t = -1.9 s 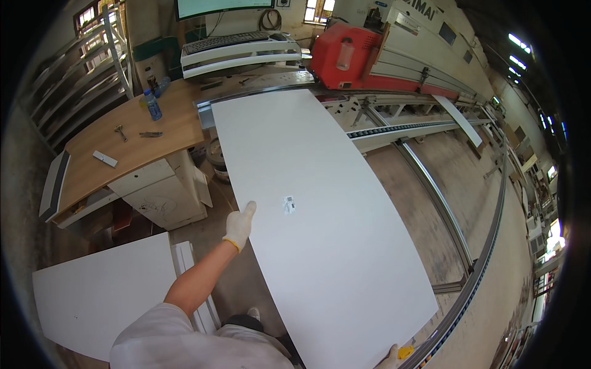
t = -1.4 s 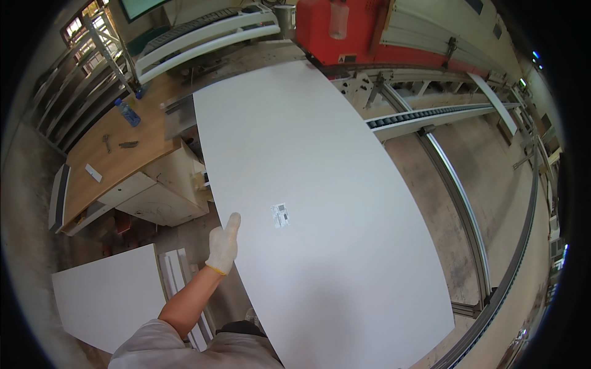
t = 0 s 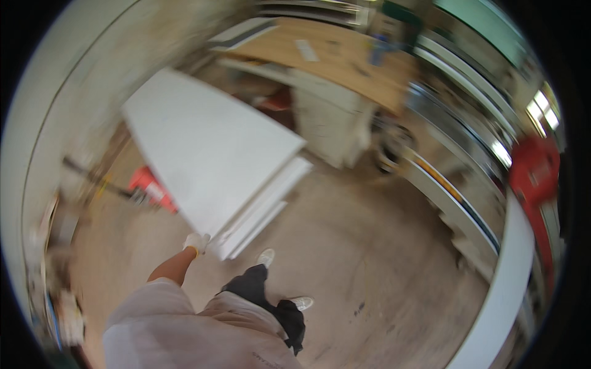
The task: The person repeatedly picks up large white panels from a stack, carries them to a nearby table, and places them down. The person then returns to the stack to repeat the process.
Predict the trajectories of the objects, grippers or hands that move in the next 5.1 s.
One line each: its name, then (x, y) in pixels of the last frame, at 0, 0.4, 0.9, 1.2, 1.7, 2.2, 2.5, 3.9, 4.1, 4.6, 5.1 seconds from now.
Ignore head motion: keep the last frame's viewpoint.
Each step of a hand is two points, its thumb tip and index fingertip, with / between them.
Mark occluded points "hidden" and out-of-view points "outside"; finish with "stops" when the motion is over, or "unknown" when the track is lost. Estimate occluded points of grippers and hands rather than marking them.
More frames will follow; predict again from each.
long white panel: (208, 148) (185, 139) (175, 140) (180, 144) (184, 142) (198, 145) (200, 147) (218, 168) (197, 163) (178, 195) (182, 265)
yellow air blow gun: (382, 332) (339, 199) (210, 145) (229, 155) (324, 242) (295, 251) (331, 226) hidden hidden hidden hidden
left hand: (209, 235)/(203, 248) (208, 224)/(210, 238) (213, 228)/(222, 245) (227, 242)/(233, 252) (211, 233)/(226, 245) (195, 234)/(211, 243) (200, 239)/(211, 249) (170, 201)/(169, 202) (172, 200)/(174, 213) (149, 220)/(156, 222) (122, 221)/(134, 221)
right hand: outside (331, 195)/(332, 203) (203, 147)/(212, 153) (223, 155)/(231, 163) (316, 238)/(314, 247) (298, 243)/(296, 252) (328, 219)/(324, 228) (272, 226)/(280, 232) (278, 224)/(287, 226) (306, 313)/(309, 312) outside

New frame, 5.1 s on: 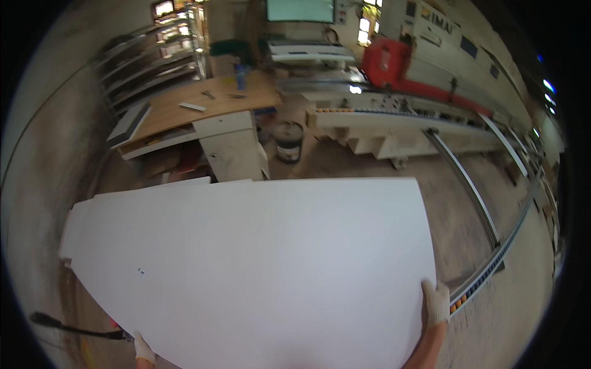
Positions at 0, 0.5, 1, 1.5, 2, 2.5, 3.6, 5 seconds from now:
long white panel: (249, 272) outside hidden outside (468, 345) (492, 290) (513, 241) (508, 204)
left hand: (135, 329)/(145, 323) (183, 342)/(193, 332) (231, 331)/(243, 323) (285, 297)/(283, 297) (313, 274)/(301, 285) (322, 239)/(304, 251) (391, 205)/(371, 221) (318, 318)/(308, 323)
right hand: (428, 284)/(428, 289) (480, 364)/(475, 360) unknown

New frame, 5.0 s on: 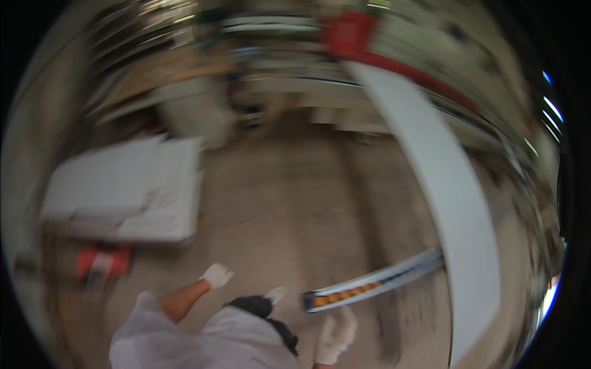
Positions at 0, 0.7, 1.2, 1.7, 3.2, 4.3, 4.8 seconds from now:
medium white panel: (115, 180) (115, 180) (114, 172) (136, 188) (296, 94) (336, 71) (361, 72)
left hand: (233, 273)/(225, 277) (150, 220)/(161, 231) (147, 203)/(158, 214) (149, 248)/(150, 250) (245, 102)/(246, 113) (306, 99)/(302, 110) (343, 99)/(338, 115)
right hand: (331, 319)/(342, 310) (202, 256)/(205, 248) (197, 216)/(200, 211) (207, 186)/(205, 199) (315, 158)/(312, 168) (363, 136)/(364, 150) (396, 142)/(392, 147)

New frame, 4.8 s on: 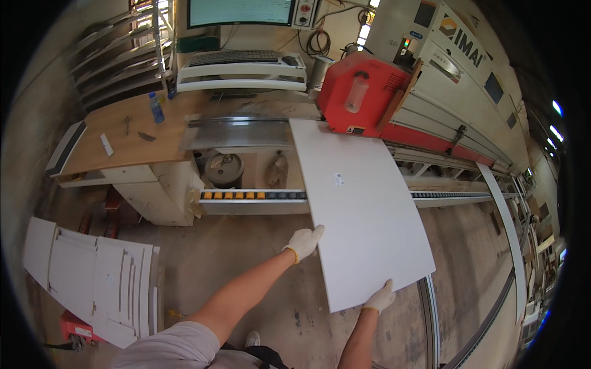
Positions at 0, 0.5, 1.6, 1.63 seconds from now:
medium white panel: (360, 203) (401, 195) hidden hidden
left hand: (323, 229)/(315, 250) (178, 340)/(169, 346) (112, 298)/(109, 296) (114, 298)/(110, 296)
right hand: (392, 280)/(385, 279) (423, 280)/(416, 276) (194, 325)/(195, 321) (194, 325)/(196, 321)

